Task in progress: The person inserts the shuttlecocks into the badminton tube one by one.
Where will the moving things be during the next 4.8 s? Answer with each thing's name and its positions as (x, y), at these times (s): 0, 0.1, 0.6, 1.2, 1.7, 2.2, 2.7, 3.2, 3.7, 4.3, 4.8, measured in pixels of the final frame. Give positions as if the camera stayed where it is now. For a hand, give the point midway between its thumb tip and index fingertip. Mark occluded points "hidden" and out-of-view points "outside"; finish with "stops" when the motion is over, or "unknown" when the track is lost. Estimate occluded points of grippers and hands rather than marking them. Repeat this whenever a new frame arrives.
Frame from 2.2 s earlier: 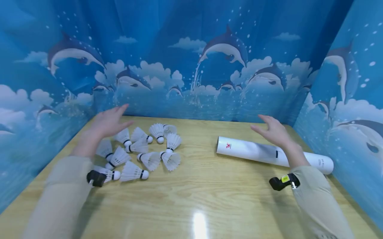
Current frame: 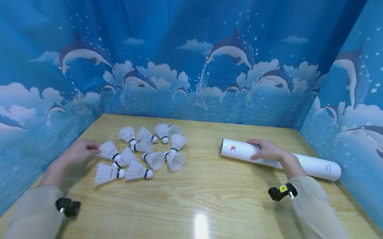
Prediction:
white badminton tube: (280, 159) (281, 159) (281, 160) (281, 157) (275, 153) (267, 149) (263, 149) (257, 147) (255, 146) stops
white shuttlecock: (109, 151) (109, 151) (107, 144) (118, 136) (127, 133) (141, 129) (157, 125) (172, 121) (183, 118) (194, 120) (199, 123)
left hand: (99, 150) (99, 150) (97, 143) (108, 134) (118, 131) (131, 127) (148, 122) (163, 120) (175, 118) (186, 120) (194, 123)
right hand: (247, 149) (247, 150) (247, 151) (249, 146) (245, 142) (239, 139) (234, 140) (230, 138) (228, 136) stops

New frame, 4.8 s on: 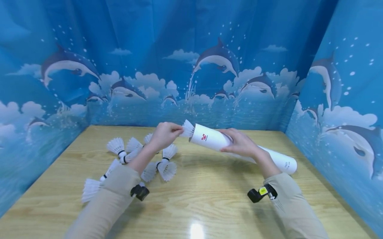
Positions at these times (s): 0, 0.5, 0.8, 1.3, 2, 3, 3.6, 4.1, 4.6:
white shuttlecock: (92, 189) (92, 189) (92, 189) (92, 189) (92, 189) (92, 189) (92, 189) (100, 189) (98, 186)
left hand: (184, 130) (191, 134) (191, 136) (191, 138) (166, 134) (113, 157) (88, 173) (95, 180) (91, 178)

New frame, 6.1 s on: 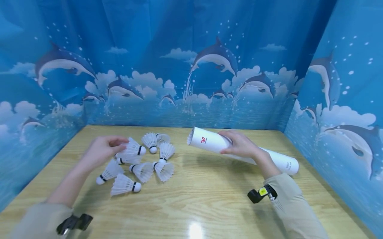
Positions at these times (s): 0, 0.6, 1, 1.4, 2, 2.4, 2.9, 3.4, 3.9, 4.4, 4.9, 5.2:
white shuttlecock: (133, 147) (157, 139) (170, 136) (180, 135) (189, 136) (189, 136) (190, 135) (191, 133) hidden hidden hidden hidden
left hand: (127, 144) (152, 133) (165, 131) (177, 130) (188, 132) (187, 132) (189, 137) (189, 135) (192, 138) (192, 139) (193, 140) (190, 137)

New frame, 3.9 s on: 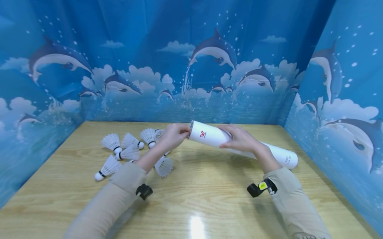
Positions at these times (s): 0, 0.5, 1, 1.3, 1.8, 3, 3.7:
left hand: (191, 134) (191, 135) (191, 136) (188, 133) (168, 129) (113, 146) (112, 157)

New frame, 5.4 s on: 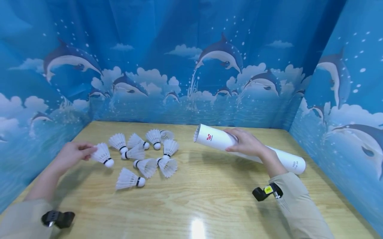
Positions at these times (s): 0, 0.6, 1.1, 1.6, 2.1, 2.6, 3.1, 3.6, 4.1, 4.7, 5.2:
white shuttlecock: (102, 155) (120, 142) (134, 139) (151, 134) (168, 131) (184, 129) (192, 130) (195, 131) hidden hidden hidden
left hand: (97, 149) (113, 137) (127, 135) (142, 130) (162, 128) (178, 127) (189, 128) (193, 133) (196, 134) (196, 137) (189, 132)

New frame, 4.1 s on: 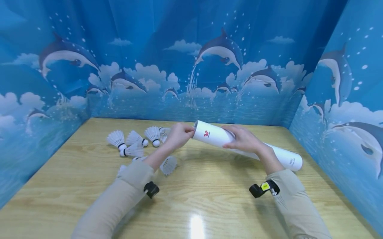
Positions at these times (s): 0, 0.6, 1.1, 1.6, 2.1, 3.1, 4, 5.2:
white shuttlecock: (128, 177) (128, 177) (128, 177) (128, 177) (128, 177) (128, 177) (125, 174) (132, 160)
left hand: (195, 132) (195, 135) (188, 130) (166, 128) (145, 134) (120, 167) (122, 169) (127, 157)

